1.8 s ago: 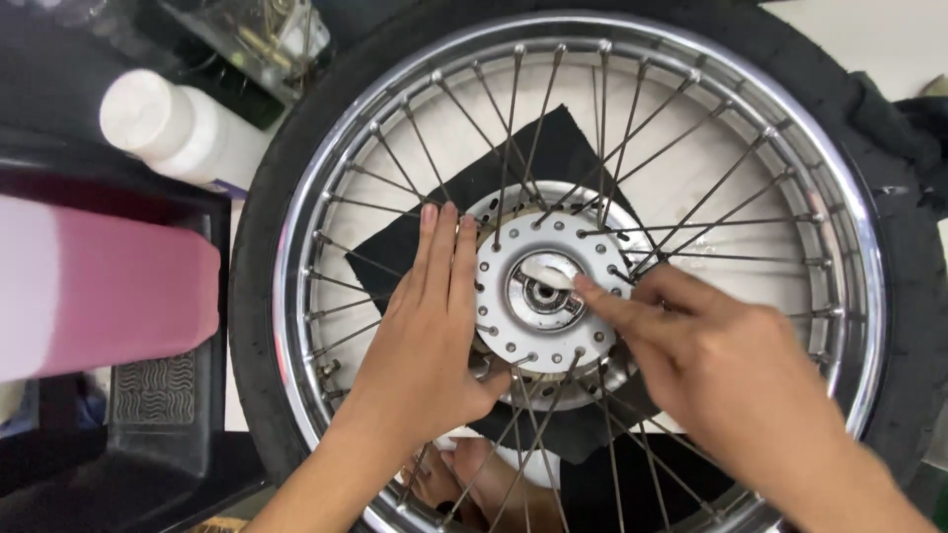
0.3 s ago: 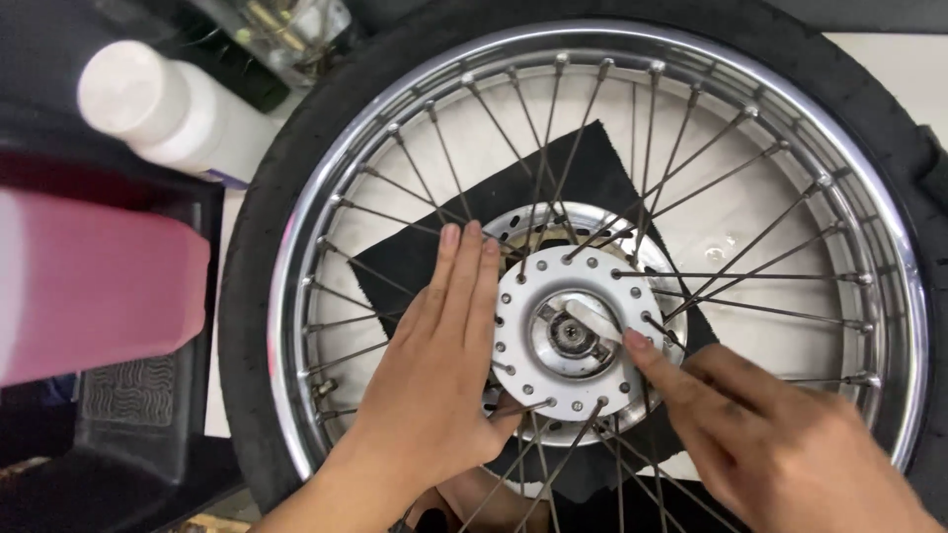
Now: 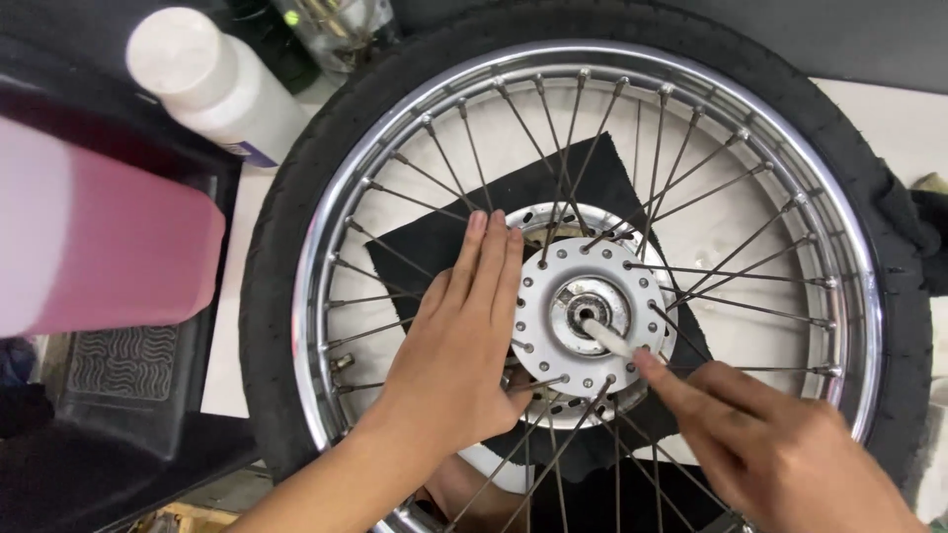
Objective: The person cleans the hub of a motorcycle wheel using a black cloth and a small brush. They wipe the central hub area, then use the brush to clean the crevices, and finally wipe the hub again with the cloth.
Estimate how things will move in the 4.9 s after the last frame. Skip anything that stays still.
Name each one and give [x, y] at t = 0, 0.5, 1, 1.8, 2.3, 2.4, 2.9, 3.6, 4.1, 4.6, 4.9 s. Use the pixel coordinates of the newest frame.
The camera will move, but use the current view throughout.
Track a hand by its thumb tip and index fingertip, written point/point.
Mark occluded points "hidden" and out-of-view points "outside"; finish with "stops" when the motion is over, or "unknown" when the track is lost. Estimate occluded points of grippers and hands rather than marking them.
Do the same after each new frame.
white toothbrush: [624, 348] [632, 347] [604, 338] [640, 347] [631, 336] [611, 343] [805, 415] outside outside outside outside
crumpled black cloth: [915, 234] [915, 234] [915, 234] [915, 234] [915, 234] [915, 234] [915, 234] [915, 234] [915, 234] [901, 233] outside
left hand: [533, 388]/[516, 235] [544, 383]/[513, 232] [534, 382]/[515, 231] [531, 380]/[517, 231] [531, 383]/[517, 232] [532, 382]/[520, 233] [531, 388]/[514, 231] [526, 393]/[516, 230] [501, 378]/[502, 223] [524, 394]/[531, 238] [541, 395]/[526, 235]
right hand: [687, 419]/[648, 346] [700, 409]/[654, 350] [650, 401]/[623, 352] [663, 407]/[647, 354] [656, 400]/[634, 347] [642, 405]/[620, 349] [852, 475]/[843, 422] outside outside [910, 289]/outside outside

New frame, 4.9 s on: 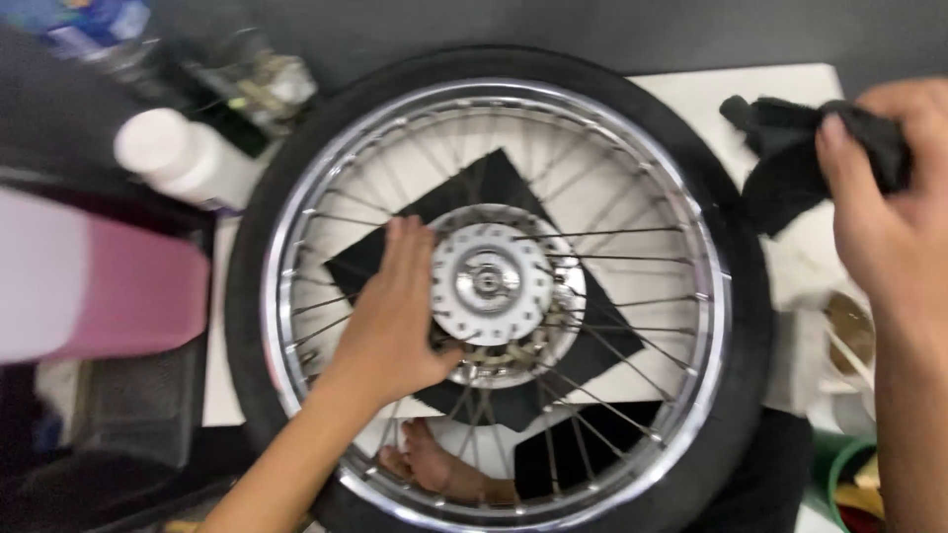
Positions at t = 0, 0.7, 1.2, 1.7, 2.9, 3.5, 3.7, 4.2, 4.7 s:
crumpled black cloth: [800, 152] [509, 242] [515, 249] [521, 268] [495, 258] [503, 258] [502, 268] [517, 284] [546, 252]
left hand: [469, 356]/[430, 229] [463, 350]/[424, 231] [457, 358]/[425, 235] [460, 352]/[426, 238] [469, 344]/[427, 232] [464, 347]/[424, 235] [473, 342]/[428, 231] [483, 340]/[431, 229] [484, 339]/[431, 230]
right hand: [815, 137]/[835, 128] [502, 302]/[485, 268] [513, 277]/[493, 250] [517, 310]/[487, 281] [513, 281]/[487, 245] [515, 283]/[488, 253] [534, 292]/[490, 270] [551, 308]/[503, 275] [555, 260]/[527, 224]

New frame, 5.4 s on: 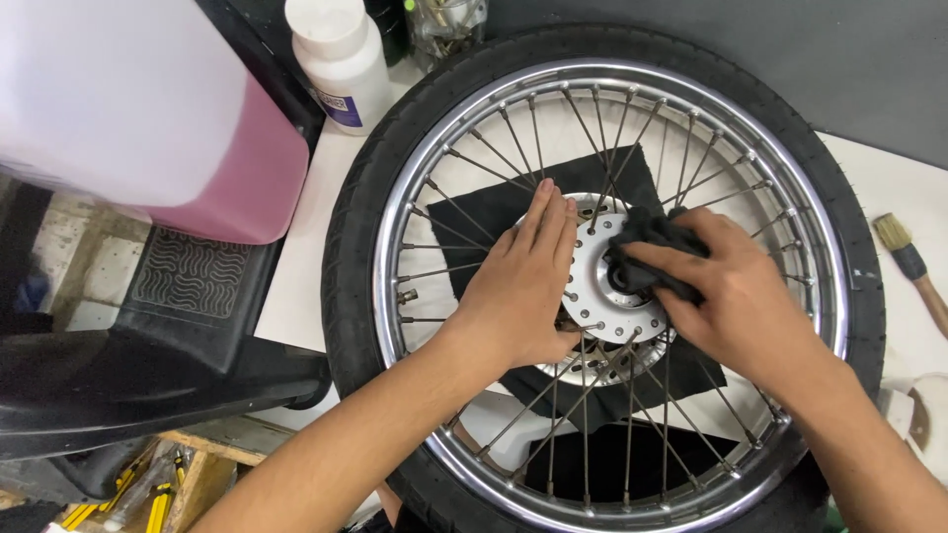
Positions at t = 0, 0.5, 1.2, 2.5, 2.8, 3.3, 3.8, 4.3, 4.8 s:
white toothbrush: [941, 483] [941, 483] [941, 483] [941, 483] [941, 483] outside [947, 470] outside outside
crumpled black cloth: [652, 252] [664, 264] [736, 323] [886, 275] stops
round wooden-handled brush: [917, 274] [917, 274] [917, 274] [917, 274] [917, 274] [917, 274] [917, 274] [941, 277] outside
left hand: [583, 337]/[572, 210] [583, 338]/[572, 210] [577, 345]/[571, 211] [550, 344]/[564, 214] [555, 347]/[565, 213] [551, 347]/[563, 215] [548, 344]/[562, 215] [547, 347]/[560, 216] [535, 347]/[556, 214]
right hand: [661, 291]/[634, 246] [675, 308]/[649, 254] [730, 341]/[722, 301] outside outside outside outside outside outside

